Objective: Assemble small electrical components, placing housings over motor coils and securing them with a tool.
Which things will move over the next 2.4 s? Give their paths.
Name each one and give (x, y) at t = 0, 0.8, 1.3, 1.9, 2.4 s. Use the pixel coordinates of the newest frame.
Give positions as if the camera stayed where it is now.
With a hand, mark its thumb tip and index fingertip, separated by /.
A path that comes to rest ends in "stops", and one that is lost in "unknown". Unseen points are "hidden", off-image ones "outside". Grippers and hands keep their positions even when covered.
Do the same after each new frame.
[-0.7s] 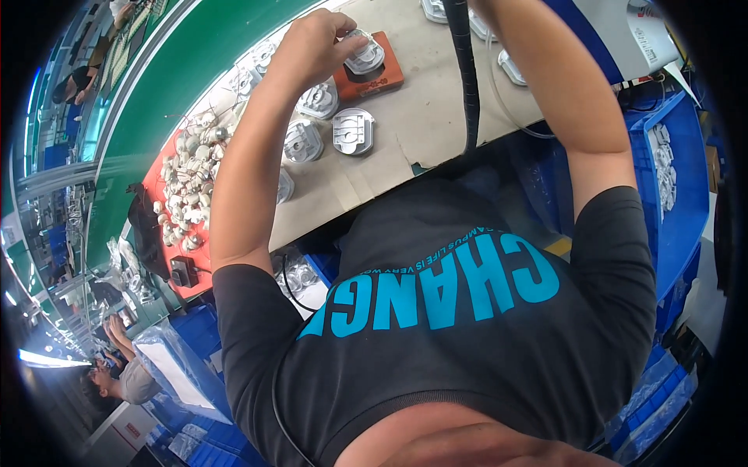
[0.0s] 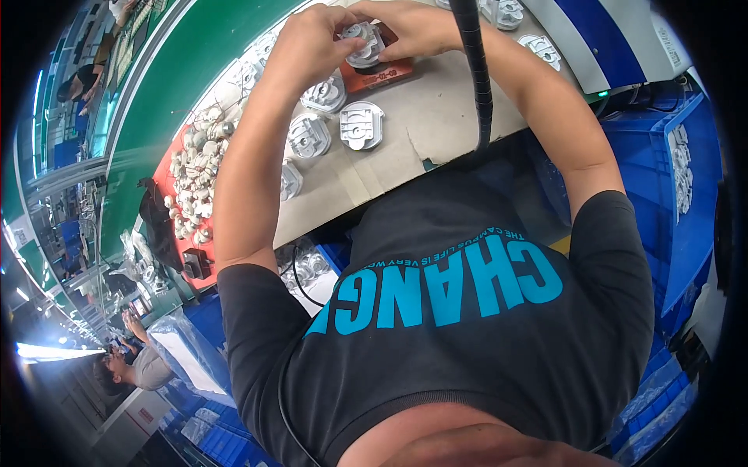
left hand: (358, 40)/(350, 22) (368, 49)/(361, 33) (363, 46)/(363, 31) (364, 43)/(360, 29) (370, 43)/(374, 25)
right hand: (377, 54)/(349, 22) (377, 63)/(354, 28) (379, 66)/(363, 23) stops

